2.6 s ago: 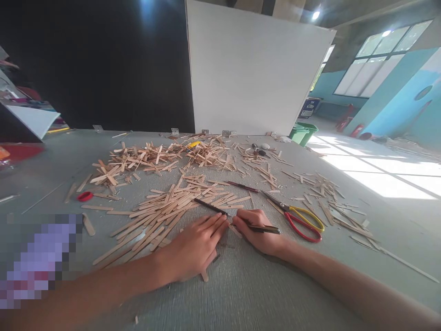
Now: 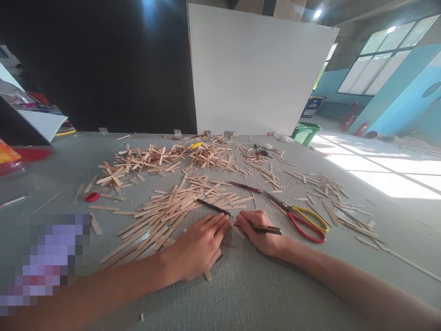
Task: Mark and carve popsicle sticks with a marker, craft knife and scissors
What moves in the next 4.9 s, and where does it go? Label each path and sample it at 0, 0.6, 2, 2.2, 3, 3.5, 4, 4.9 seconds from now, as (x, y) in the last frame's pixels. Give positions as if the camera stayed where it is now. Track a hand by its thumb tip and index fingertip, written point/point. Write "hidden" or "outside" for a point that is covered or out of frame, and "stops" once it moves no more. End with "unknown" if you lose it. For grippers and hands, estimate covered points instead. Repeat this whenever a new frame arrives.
left hand: (224, 245)/(236, 222) (222, 245)/(232, 224) (221, 245)/(231, 223) (222, 246)/(231, 223) (221, 243)/(235, 221) (225, 245)/(231, 223) (224, 245)/(231, 223) (223, 246)/(227, 224)

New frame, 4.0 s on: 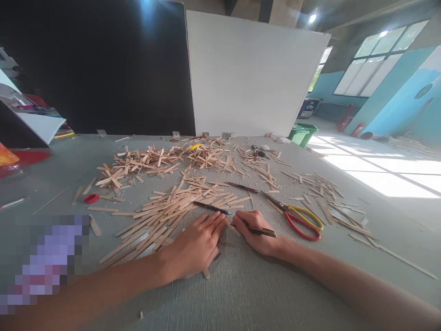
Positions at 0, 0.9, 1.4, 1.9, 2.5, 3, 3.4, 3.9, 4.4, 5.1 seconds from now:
yellow and black craft knife: (256, 230) (259, 231) (261, 226) (266, 221) (257, 224) stops
left hand: (222, 244)/(229, 223) (221, 246)/(225, 224) (220, 255)/(238, 247) (213, 255)/(236, 245) (215, 251)/(242, 238) (214, 250)/(242, 238) (221, 255)/(243, 237) (224, 260)/(243, 239) stops
right hand: (233, 218)/(246, 230) (238, 217)/(246, 233) (238, 211)/(247, 225) (246, 203)/(249, 220) (234, 216)/(247, 226) stops

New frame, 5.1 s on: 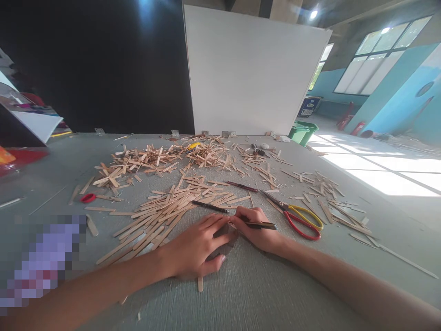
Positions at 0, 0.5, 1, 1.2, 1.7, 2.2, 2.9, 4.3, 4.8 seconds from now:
yellow and black craft knife: (254, 224) (253, 223) (254, 222) (254, 222) (255, 224) (260, 230) (293, 293) (323, 307) (329, 302)
marked wooden popsicle stick: (232, 226) (232, 226) (231, 227) (231, 227) (232, 227) (235, 230) (235, 243) (239, 250) (236, 254)
left hand: (222, 260)/(239, 237) (222, 260)/(239, 236) (222, 255)/(227, 238) (222, 254)/(227, 236) (219, 254)/(230, 230) (221, 241)/(232, 221) (229, 227)/(222, 245) (204, 235)/(260, 260) (208, 243)/(261, 260)
right hand: (231, 217)/(243, 227) (230, 217)/(243, 227) (232, 213)/(246, 225) (232, 213)/(246, 226) (233, 213)/(247, 227) (234, 217)/(246, 232) (244, 271)/(243, 267) (257, 274)/(246, 265) (257, 274)/(245, 266)

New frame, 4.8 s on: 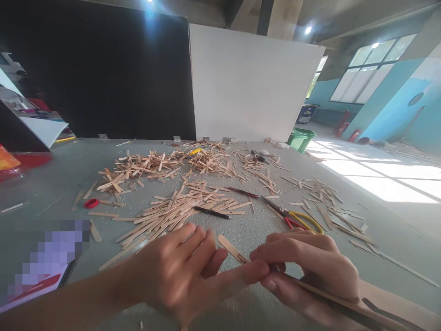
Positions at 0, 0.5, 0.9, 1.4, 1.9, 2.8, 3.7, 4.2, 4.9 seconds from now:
yellow and black craft knife: (331, 302) (339, 288) (321, 253) (290, 225) (285, 235) (293, 240) (283, 223) (278, 224) (277, 226)
marked wooden popsicle stick: (243, 258) (238, 248) (251, 254) (260, 251) (267, 265) (242, 231) (224, 216) stops
left hand: (214, 248)/(266, 264) (215, 245)/(258, 245) (216, 231)/(238, 210) (230, 226)/(239, 239) (236, 242)/(239, 249) (227, 224)/(220, 250) (205, 212)/(199, 250) (206, 213)/(197, 253) (208, 211)/(200, 250)
right hand: (263, 277)/(252, 269) (257, 262)/(255, 253) (260, 247)/(260, 233) (257, 218)/(240, 217) (260, 225)/(244, 237) (260, 247)/(248, 235) (288, 237)/(278, 218) (293, 219)/(273, 231) (289, 228)/(274, 230)

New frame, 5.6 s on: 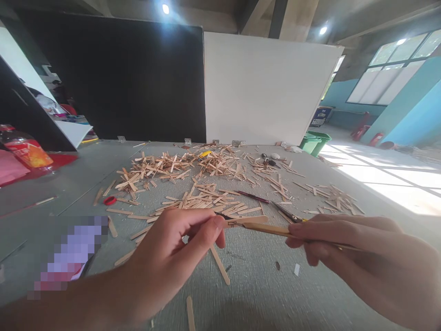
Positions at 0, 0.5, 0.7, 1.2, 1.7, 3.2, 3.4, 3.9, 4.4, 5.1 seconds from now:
yellow and black craft knife: (295, 234) (295, 235) (278, 233) (248, 243) (243, 239) (236, 231) (239, 227) (248, 228) (240, 237) (247, 236)
marked wooden popsicle stick: (238, 222) (238, 222) (237, 220) (233, 237) (233, 237) (230, 229) (231, 223) (230, 221) (231, 221) (235, 219)
left hand: (224, 216)/(215, 254) (226, 217)/(217, 253) (234, 222)/(225, 248) (235, 232)/(224, 249) (230, 235)/(222, 252) (230, 232)/(220, 250) (229, 226)/(223, 242) (225, 218)/(221, 235) (226, 219)/(221, 238) (227, 223)/(223, 239)
right hand: (303, 236)/(288, 238) (301, 239)/(284, 234) (289, 239)/(273, 236) (268, 243)/(259, 250) (262, 244)/(253, 247) (255, 236)/(248, 241) (261, 233)/(246, 228) (273, 235)/(265, 244) (238, 250)/(244, 249) (233, 259)/(244, 261)

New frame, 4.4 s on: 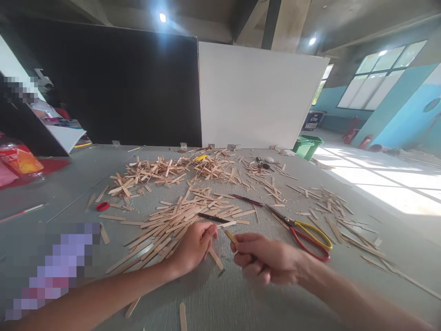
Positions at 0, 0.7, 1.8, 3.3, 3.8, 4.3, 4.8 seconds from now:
yellow and black craft knife: (234, 241) (240, 239) (239, 243) (233, 240) (233, 239) (232, 236) (238, 222)
marked wooden popsicle stick: (225, 225) (228, 223) (229, 225) (225, 219) (225, 219) (225, 220) (210, 223)
left hand: (220, 223)/(215, 242) (220, 227)/(217, 243) (218, 233)/(218, 248) (224, 232)/(214, 250) (223, 231)/(216, 251) (223, 231)/(218, 249) (216, 230)/(214, 240)
right hand: (231, 253)/(237, 252) (226, 262)/(237, 264) (224, 267)/(233, 268) (229, 256)/(230, 258) (233, 254)/(229, 257) (232, 243)/(234, 258) (243, 224)/(245, 233)

